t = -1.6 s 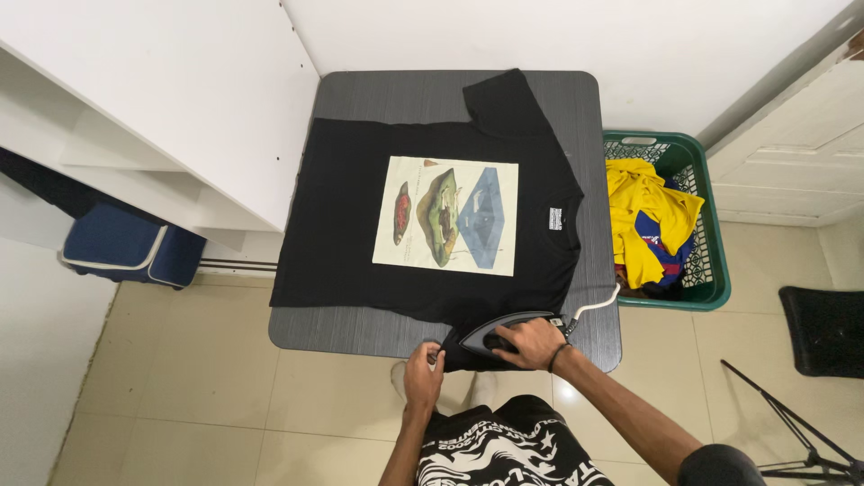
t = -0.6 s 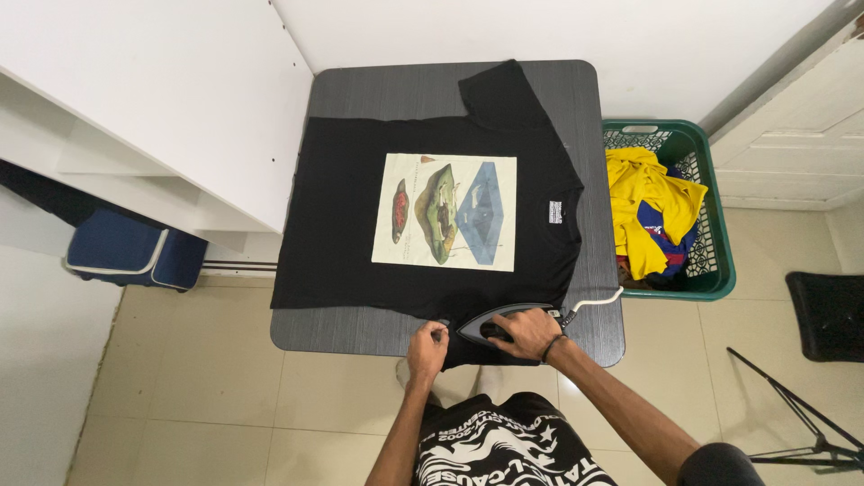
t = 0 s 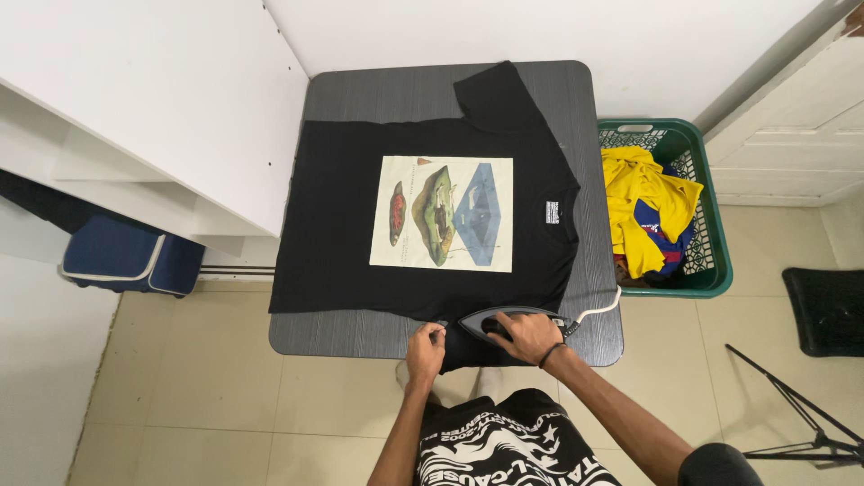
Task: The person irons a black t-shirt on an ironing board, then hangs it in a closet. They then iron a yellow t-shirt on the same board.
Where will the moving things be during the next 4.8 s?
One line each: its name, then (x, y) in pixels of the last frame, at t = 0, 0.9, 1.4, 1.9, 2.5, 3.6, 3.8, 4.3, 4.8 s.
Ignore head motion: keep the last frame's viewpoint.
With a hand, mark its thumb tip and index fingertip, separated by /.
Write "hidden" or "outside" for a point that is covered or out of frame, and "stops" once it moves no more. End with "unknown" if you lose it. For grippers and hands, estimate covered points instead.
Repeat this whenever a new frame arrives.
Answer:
black and grey clothes iron: (508, 325) (515, 337) (520, 342) (480, 284) (447, 292) (371, 288) (364, 285) (326, 271) (325, 270)
left hand: (443, 330)/(441, 329) (443, 331)/(441, 329) (443, 336)/(434, 323) (448, 340)/(447, 320) (368, 302)/(353, 283) (308, 301)/(294, 280) (293, 306)/(276, 285) stops
right hand: (492, 336)/(503, 318) (498, 351)/(505, 332) (505, 354)/(514, 334) (466, 289)/(476, 272) (434, 308)/(438, 285) (349, 301)/(372, 288) (340, 287)/(368, 279) (305, 271)/(324, 254) (304, 269)/(322, 255)

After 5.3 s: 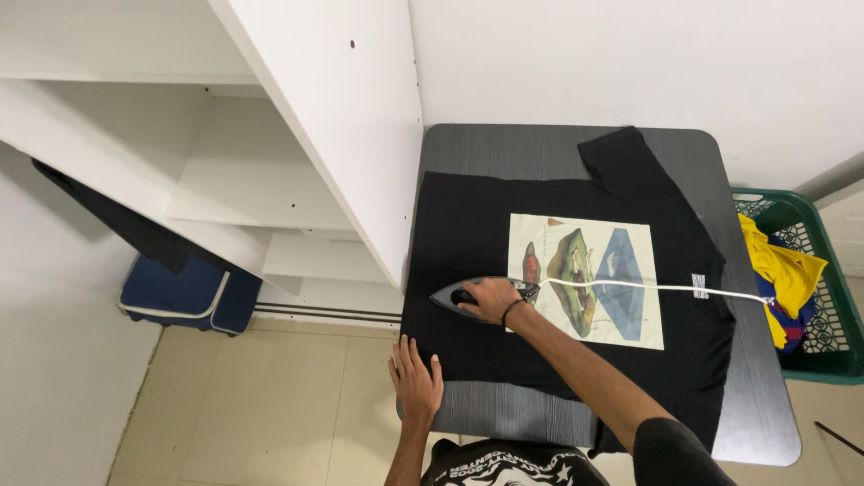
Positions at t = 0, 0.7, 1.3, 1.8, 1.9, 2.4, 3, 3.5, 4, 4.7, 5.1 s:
black and grey clothes iron: (479, 298) (471, 261) (525, 232) (579, 230) (600, 233) (671, 243) (707, 248) (686, 296) (710, 336) (672, 358) (696, 365)
left hand: (435, 357)/(410, 340) (440, 328)/(422, 304) (478, 263)/(465, 241) (479, 214)/(470, 195) (473, 213)/(462, 193) (464, 213)/(453, 193) (464, 213)/(453, 193) (488, 292)/(482, 269) (455, 322)/(444, 298) (479, 361)/(470, 333) (475, 366)/(466, 339)
right hand: (459, 307)/(467, 292) (453, 256)/(465, 245) (513, 222)/(528, 222) (572, 212)/(589, 218) (597, 215)/(615, 222) (672, 225)/(694, 233) (710, 229)/(732, 242) (683, 278)/(705, 288) (713, 319)/(738, 328) (661, 346)/(676, 339) (686, 351)/(706, 346)

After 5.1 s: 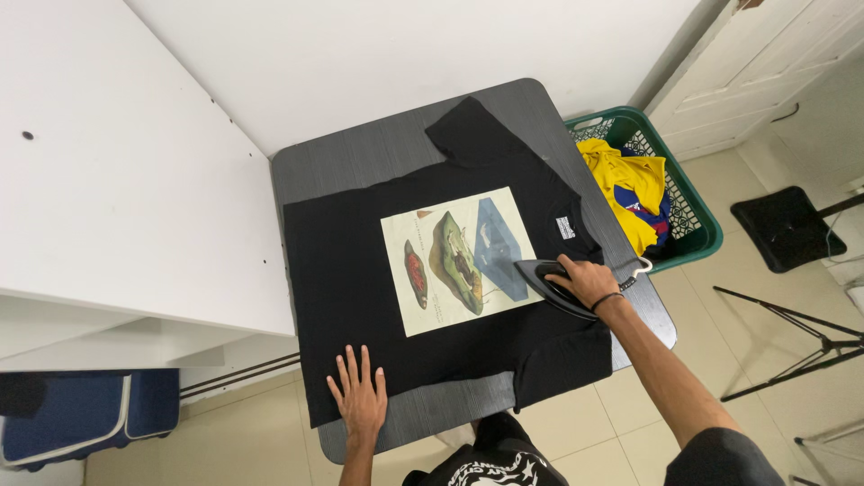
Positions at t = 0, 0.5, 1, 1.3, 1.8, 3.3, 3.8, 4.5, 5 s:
black and grey clothes iron: (560, 286) (564, 284) (581, 283) (590, 283) (592, 289) (574, 344) (567, 346) stops
left hand: (380, 371)/(363, 349) (445, 361)/(423, 338) (522, 354)/(506, 327) (520, 352)/(501, 327) (521, 363)/(506, 339) (510, 368)/(508, 365) (511, 373)/(506, 367) stops
right hand: (547, 278)/(563, 265) (550, 277)/(563, 264) (570, 282)/(577, 264) (578, 283)/(586, 266) (579, 296)/(586, 277) (563, 362)/(563, 337) (561, 362)/(562, 339) (556, 368)/(562, 345) (559, 367)/(566, 346)

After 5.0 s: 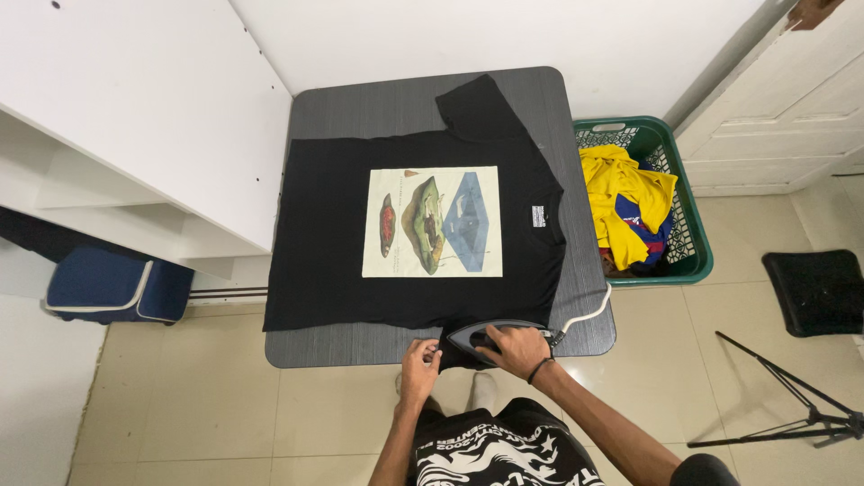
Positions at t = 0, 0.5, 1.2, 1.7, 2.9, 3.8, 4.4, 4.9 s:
black and grey clothes iron: (494, 339) (497, 341) (484, 310) (425, 299) (411, 292) (488, 267) (518, 251) (537, 234)
left hand: (440, 353)/(438, 342) (440, 353)/(440, 345) (439, 347)/(438, 326) (358, 326)/(348, 311) (336, 324)/(314, 302) (339, 328)/(317, 305) (381, 288)/(366, 266) (424, 259)/(416, 236)
right hand: (481, 350)/(495, 333) (478, 349)/(493, 333) (472, 312)/(491, 301) (413, 310)/(423, 292) (398, 288)/(418, 274) (480, 253)/(506, 252) (515, 237)/(536, 240) (536, 220)/(553, 219)

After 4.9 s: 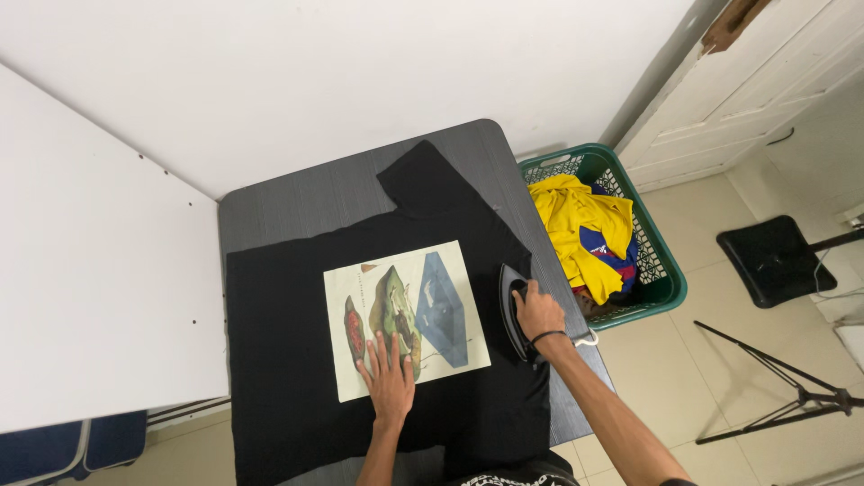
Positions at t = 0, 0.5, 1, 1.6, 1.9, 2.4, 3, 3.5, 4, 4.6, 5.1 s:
black and grey clothes iron: (520, 311) (505, 260) (499, 217) (493, 137) (480, 107) (475, 101) (484, 127) stops
black t-shirt with graphic print: (393, 327) (393, 327) (393, 327) (393, 327) (393, 327) (393, 327) (393, 327) (393, 327) (389, 317) (394, 304) (397, 306)
left hand: (407, 358)/(393, 333) (445, 321)/(432, 297) (444, 316)/(431, 291) (430, 272)/(417, 249) (431, 270)/(417, 248) (434, 275)/(420, 252) (431, 272)/(417, 248) (430, 271)/(415, 248) (381, 315)/(367, 296) (359, 329)/(339, 312) (334, 425)/(316, 404)
right hand: (514, 292)/(531, 284) (493, 242)/(503, 230) (490, 200)/(503, 194) (497, 127)/(505, 140) (503, 99)/(496, 131) (506, 94)/(492, 124) (509, 130)/(495, 137) (511, 151)/(511, 148) (466, 282)/(472, 253) (466, 271)/(471, 242) (477, 364)/(486, 332)

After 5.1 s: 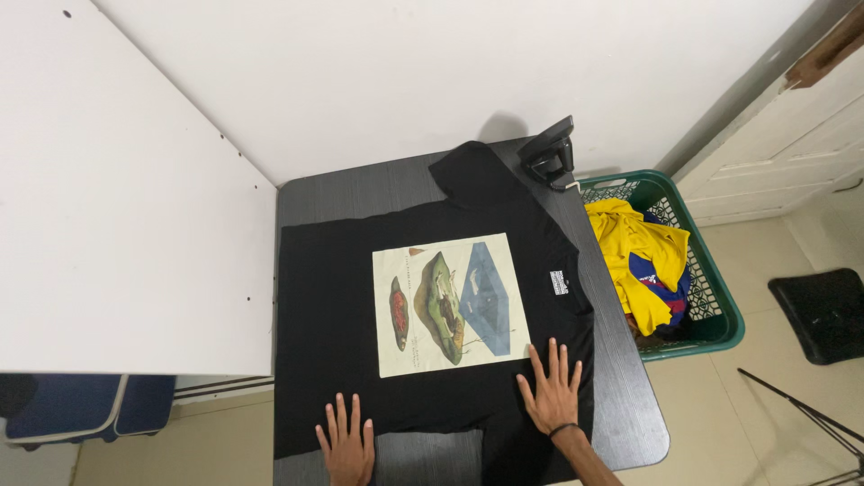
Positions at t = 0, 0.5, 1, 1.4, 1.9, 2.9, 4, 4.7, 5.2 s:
left hand: (369, 419)/(353, 395) (404, 450)/(391, 421) (415, 479)/(404, 448) (372, 449)/(372, 447) (273, 454)/(277, 454) outside outside outside outside
right hand: (521, 377)/(533, 345) (491, 417)/(498, 385) (493, 431)/(507, 398) (426, 423)/(433, 417) (301, 439)/(316, 438) (62, 450)/(83, 448) outside outside outside

